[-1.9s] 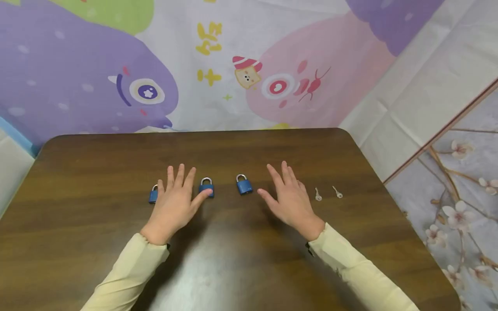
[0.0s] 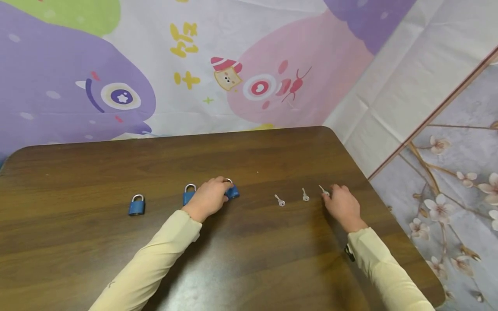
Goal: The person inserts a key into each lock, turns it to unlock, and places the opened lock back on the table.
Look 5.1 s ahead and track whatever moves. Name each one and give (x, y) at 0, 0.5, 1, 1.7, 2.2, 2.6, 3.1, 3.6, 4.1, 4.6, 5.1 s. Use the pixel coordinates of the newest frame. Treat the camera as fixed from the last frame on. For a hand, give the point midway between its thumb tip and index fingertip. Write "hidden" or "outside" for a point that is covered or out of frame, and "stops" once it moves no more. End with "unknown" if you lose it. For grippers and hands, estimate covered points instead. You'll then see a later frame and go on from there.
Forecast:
blue padlock: (233, 190) (233, 190) (233, 190) (233, 189) (232, 189) (232, 189) (232, 188) (232, 188) (232, 188) (231, 185) (231, 177)
small silver key: (324, 192) (324, 191) (323, 190) (320, 189) (321, 188) (315, 188) (266, 195) (244, 200) (242, 198) (243, 194) (243, 187)
left hand: (230, 190) (231, 192) (231, 191) (231, 191) (230, 190) (230, 189) (230, 190) (231, 189) (230, 189) (229, 185) (231, 179)
right hand: (321, 189) (320, 194) (320, 195) (319, 192) (319, 193) (313, 191) (267, 198) (244, 203) (240, 201) (241, 196) (242, 189)

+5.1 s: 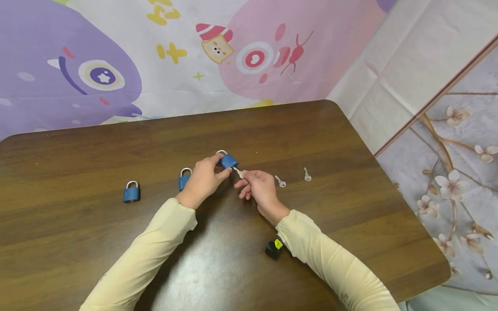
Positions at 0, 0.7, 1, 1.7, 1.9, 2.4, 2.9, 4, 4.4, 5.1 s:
left hand: (228, 163) (224, 152) (218, 149) (223, 156) (223, 157) (227, 160) stops
right hand: (240, 173) (238, 168) (237, 169) (236, 171) (235, 172) (233, 171) (230, 172) stops

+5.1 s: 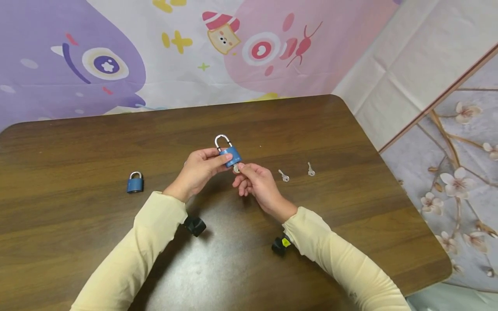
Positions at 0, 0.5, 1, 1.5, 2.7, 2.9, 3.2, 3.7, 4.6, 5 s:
blue padlock: (230, 154) (232, 157) (233, 161) (237, 162) (325, 147) (333, 148) stops
small silver key: (236, 168) (240, 173) (240, 176) (244, 177) (330, 159) (337, 161) stops
left hand: (230, 155) (233, 159) (233, 161) (232, 162) (186, 162) (183, 164) (183, 167) (183, 169) (187, 172) (188, 173)
right hand: (235, 169) (239, 163) (237, 164) (239, 165) (323, 150) (329, 151) stops

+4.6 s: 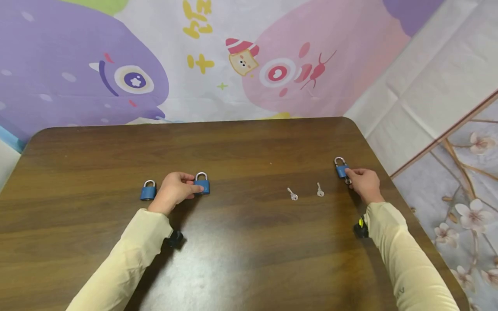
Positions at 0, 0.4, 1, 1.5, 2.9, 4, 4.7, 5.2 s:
blue padlock: (202, 185) (202, 185) (202, 184) (202, 184) (204, 184) (205, 187) (212, 179) (214, 177)
small silver key: (320, 191) (320, 191) (320, 191) (320, 191) (317, 187) (317, 187) (276, 183) (234, 190)
left hand: (199, 182) (200, 184) (200, 184) (199, 184) (202, 184) (204, 185) (208, 179) (211, 176)
right hand: (341, 170) (342, 171) (326, 184) (314, 191) (315, 193) (315, 188) (276, 184) (236, 191)

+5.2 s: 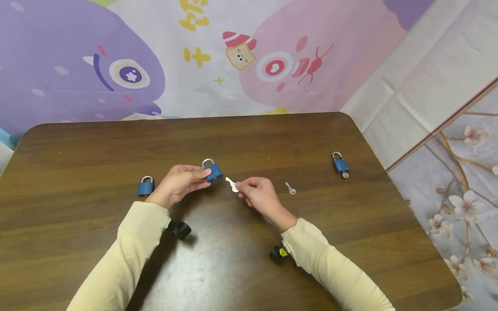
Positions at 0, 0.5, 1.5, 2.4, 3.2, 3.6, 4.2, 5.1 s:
small silver key: (233, 185) (223, 185) (219, 186) (217, 184) (217, 188) stops
right hand: (235, 186) (226, 187) (219, 185) (215, 187) stops

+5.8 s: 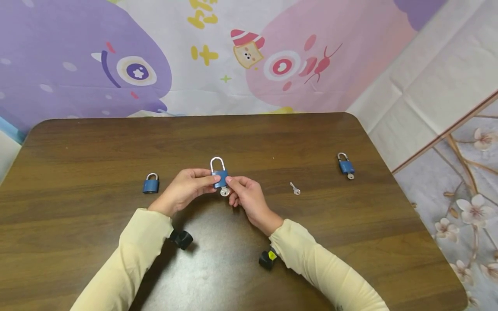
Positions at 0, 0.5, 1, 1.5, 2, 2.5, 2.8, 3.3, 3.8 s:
blue padlock: (220, 176) (221, 178) (225, 180) (254, 170) (301, 162) (325, 164) (327, 165) (328, 168) (328, 169)
small silver key: (224, 191) (224, 194) (229, 195) (257, 184) (303, 175) (327, 177) (331, 177) stops
left hand: (218, 177) (219, 179) (221, 181) (211, 177) (198, 175) (174, 174) (152, 173) (144, 177) (149, 177)
right hand: (225, 180) (224, 182) (228, 183) (257, 174) (300, 166) (322, 168) (325, 169) stops

